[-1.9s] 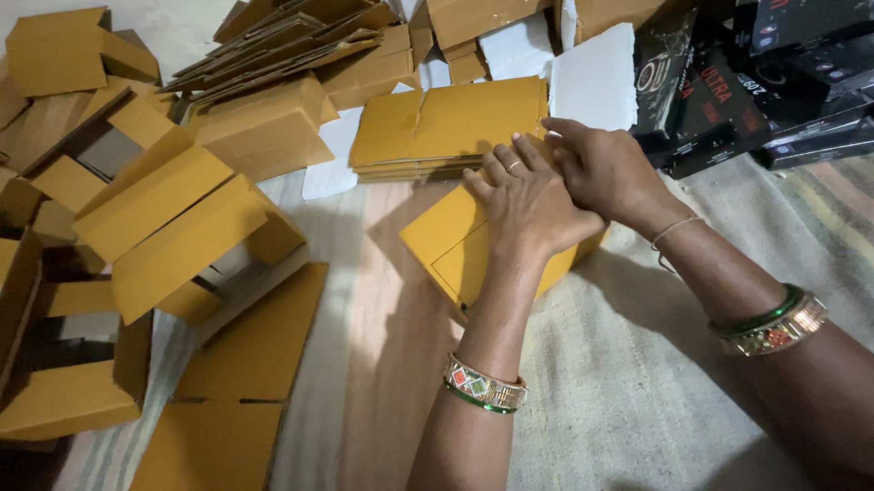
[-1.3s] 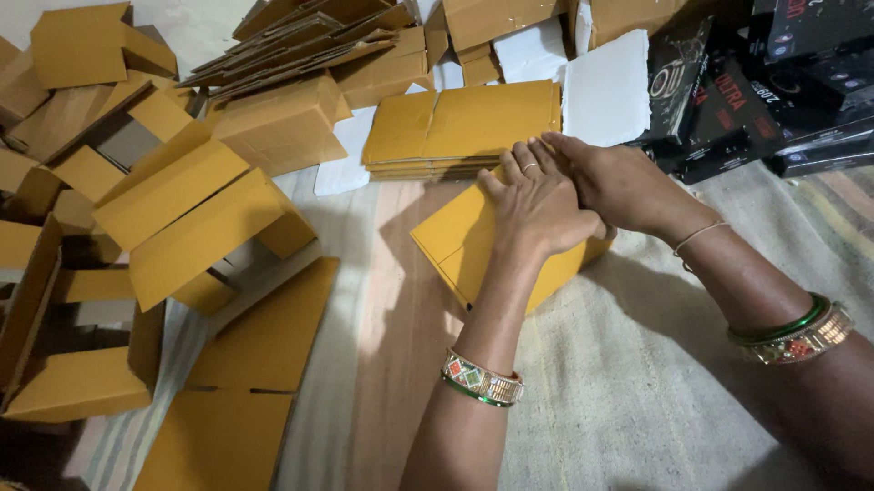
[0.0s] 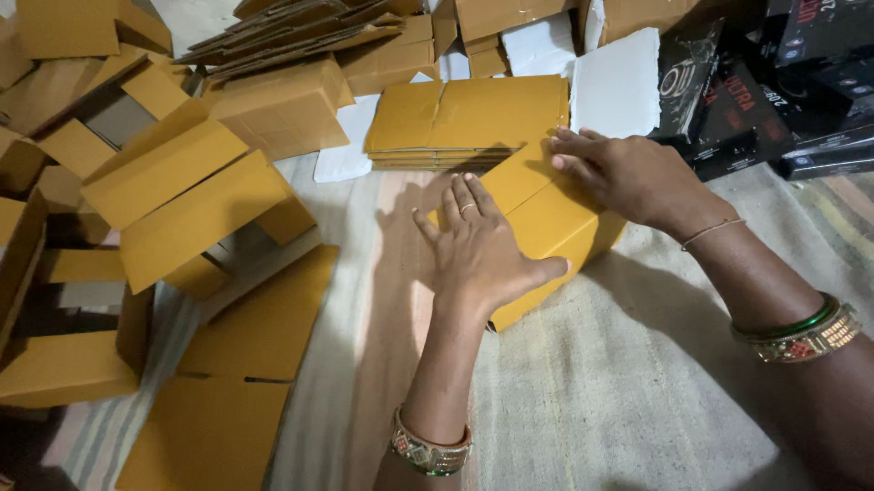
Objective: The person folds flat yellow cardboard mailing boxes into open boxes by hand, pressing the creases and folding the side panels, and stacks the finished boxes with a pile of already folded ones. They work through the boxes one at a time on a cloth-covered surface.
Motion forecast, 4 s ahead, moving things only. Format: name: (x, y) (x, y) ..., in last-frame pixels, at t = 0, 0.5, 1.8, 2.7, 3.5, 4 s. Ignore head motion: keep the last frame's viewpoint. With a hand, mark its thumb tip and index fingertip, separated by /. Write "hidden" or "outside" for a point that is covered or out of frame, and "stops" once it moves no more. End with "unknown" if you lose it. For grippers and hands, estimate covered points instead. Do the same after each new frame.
yellow cardboard mailing box: (530, 224) (535, 225) (534, 229) (529, 228) (535, 194) (527, 202)
left hand: (563, 273)/(468, 183) (568, 275)/(475, 183) (571, 280)/(475, 189) (474, 232)/(419, 247) (487, 223)/(438, 199) (487, 259)/(498, 234)
right hand: (566, 170)/(555, 146) (504, 204)/(484, 162) (505, 196)/(491, 161) (556, 144)/(560, 119) (582, 124)/(576, 119) (619, 118)/(573, 151)

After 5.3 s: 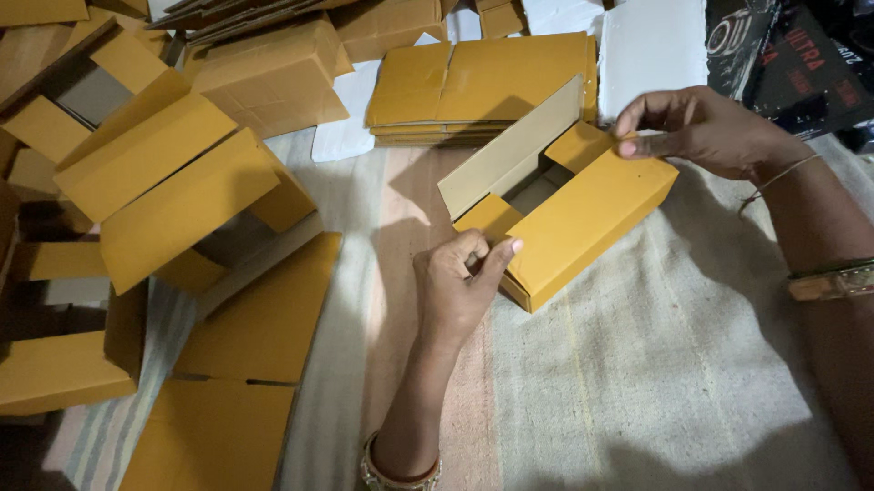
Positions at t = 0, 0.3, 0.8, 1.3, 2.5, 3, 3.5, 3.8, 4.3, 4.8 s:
left hand: (517, 241)/(487, 272) (517, 253)/(435, 189) (517, 252)/(447, 183) (512, 245)/(490, 247) (520, 254)/(475, 196) (615, 254)/(508, 167) (647, 212)/(573, 114) (648, 213)/(570, 113) (596, 253)/(489, 178) (504, 193)/(424, 187)
right hand: (619, 153)/(610, 140) (607, 167)/(596, 60) (606, 167)/(592, 73) (598, 150)/(596, 147) (592, 127)/(586, 116) (586, 128)/(569, 123) (590, 118)/(561, 110) (585, 124)/(559, 119) (584, 127)/(565, 131) (602, 117)/(585, 109)

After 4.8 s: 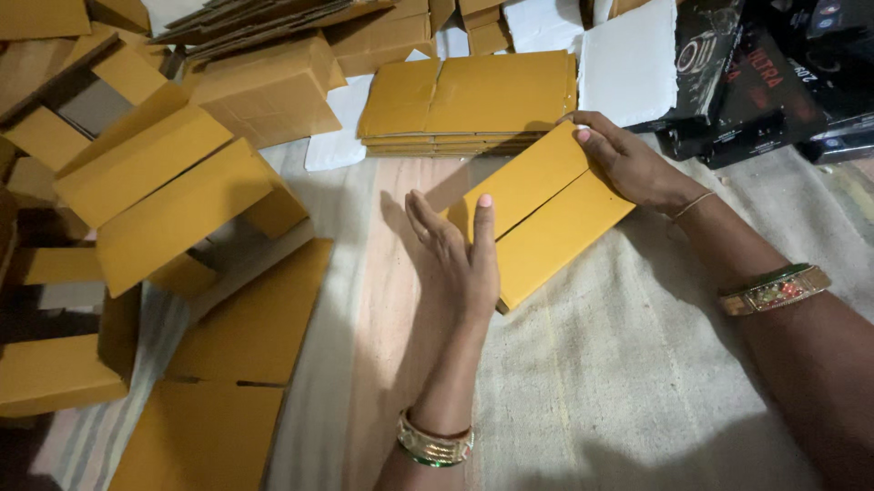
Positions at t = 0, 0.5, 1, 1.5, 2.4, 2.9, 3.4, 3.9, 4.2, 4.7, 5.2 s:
yellow cardboard mailing box: (541, 213) (538, 211) (527, 218) (526, 217) (535, 194) (540, 193) (535, 195) (538, 195) (539, 195) (540, 197) (530, 201)
left hand: (487, 202)/(412, 197) (512, 202)/(448, 174) (635, 224)/(569, 127) (626, 217)/(558, 125) (490, 201)/(467, 198) (496, 210)/(464, 192) (496, 206)/(459, 190) (498, 212)/(465, 192) (504, 208)/(458, 189) (572, 265)/(492, 145) (601, 238)/(544, 124)
right hand: (579, 131)/(565, 124) (575, 135)/(566, 125) (579, 131)/(559, 119) (573, 133)/(555, 123) (591, 115)/(569, 110) (606, 106)/(574, 107) (600, 111)/(581, 111) (609, 105)/(585, 111) (605, 105)/(586, 110) (595, 107)/(579, 109) (590, 107)/(568, 113)

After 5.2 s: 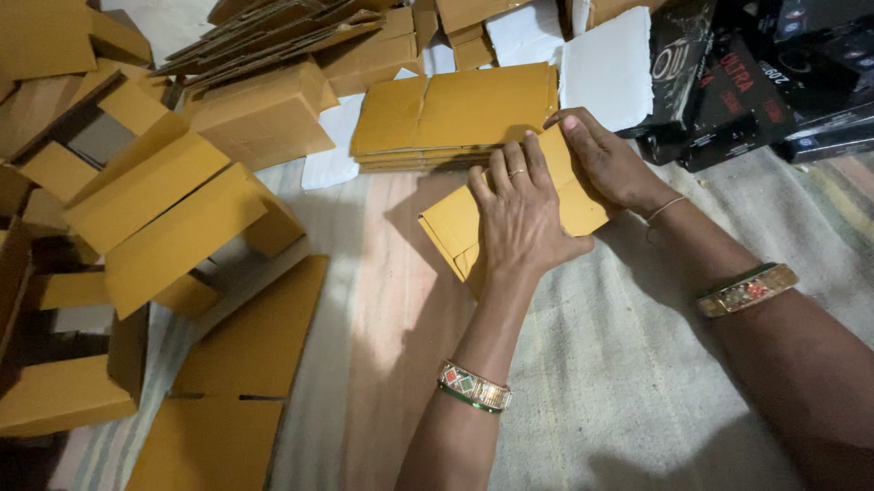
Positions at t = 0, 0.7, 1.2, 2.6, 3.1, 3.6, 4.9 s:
yellow cardboard mailing box: (516, 210) (518, 208) (523, 207) (526, 204) (529, 202) (538, 209) (539, 207)
left hand: (587, 243)/(525, 136) (558, 254)/(479, 163) (484, 222)/(429, 201) (481, 222)/(461, 215) (483, 222)/(459, 215) (506, 239)/(464, 210) (506, 235)/(466, 215)
right hand: (567, 119)/(549, 124) (564, 120)/(550, 128) (575, 115)/(557, 127) (474, 213)/(447, 174) (584, 117)/(580, 91) (467, 201)/(463, 194) (468, 212)/(460, 190)

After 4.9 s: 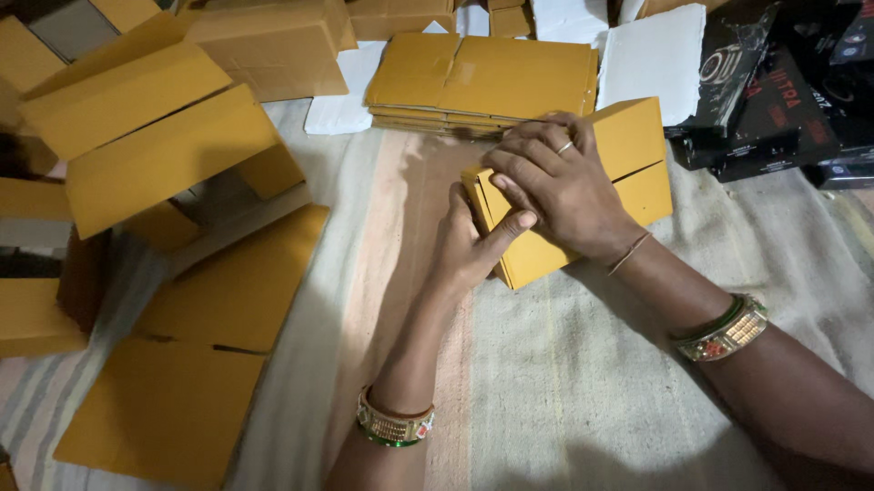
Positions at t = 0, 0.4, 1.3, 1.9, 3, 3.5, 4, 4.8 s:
yellow cardboard mailing box: (569, 191) (564, 194) (569, 191) (565, 191) (543, 200) (545, 190) (551, 191) (542, 197)
left hand: (530, 215)/(484, 189) (528, 209)/(483, 187) (525, 213)/(485, 184) (526, 211)/(482, 182) (629, 221)/(612, 100) (609, 233)/(571, 113) (545, 250)/(492, 147) (640, 220)/(614, 93)
right hand: (498, 183)/(493, 158) (574, 122)/(567, 129) (501, 183)/(486, 157) (649, 86)/(629, 79) (628, 100)/(590, 104) (624, 99)/(595, 116) (626, 94)/(595, 110) (630, 96)/(599, 101)

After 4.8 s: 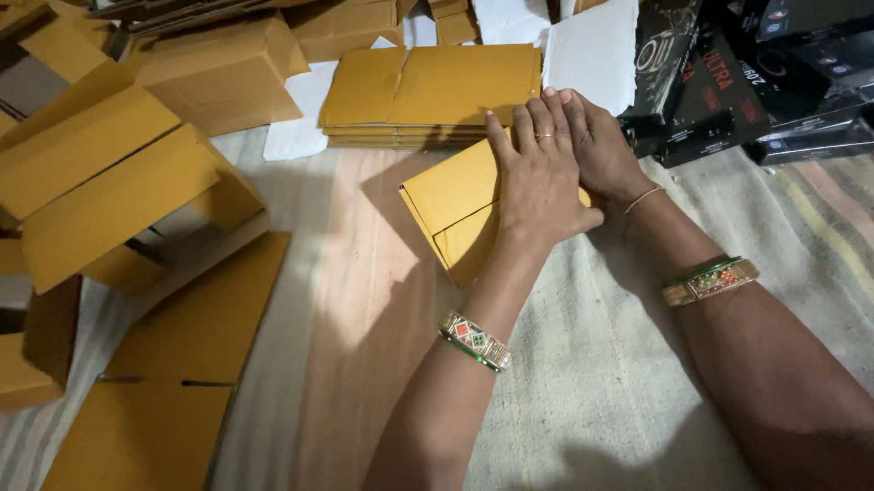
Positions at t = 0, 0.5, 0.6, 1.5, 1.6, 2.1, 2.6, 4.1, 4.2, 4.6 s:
left hand: (594, 212)/(549, 92) (574, 226)/(508, 110) (560, 234)/(488, 121) (462, 212)/(446, 186) (462, 211)/(446, 188) (465, 212)/(444, 188) (463, 210)/(447, 187) (463, 214)/(447, 186) (465, 215)/(446, 185) (470, 215)/(448, 186)
right hand: (566, 92)/(542, 99) (561, 93)/(543, 109) (561, 92)/(540, 110) (555, 101)/(555, 76) (518, 118)/(512, 78) (484, 152)/(471, 123) (557, 100)/(562, 68) (458, 175)/(448, 139) (446, 190)/(431, 154) (534, 116)/(525, 87)

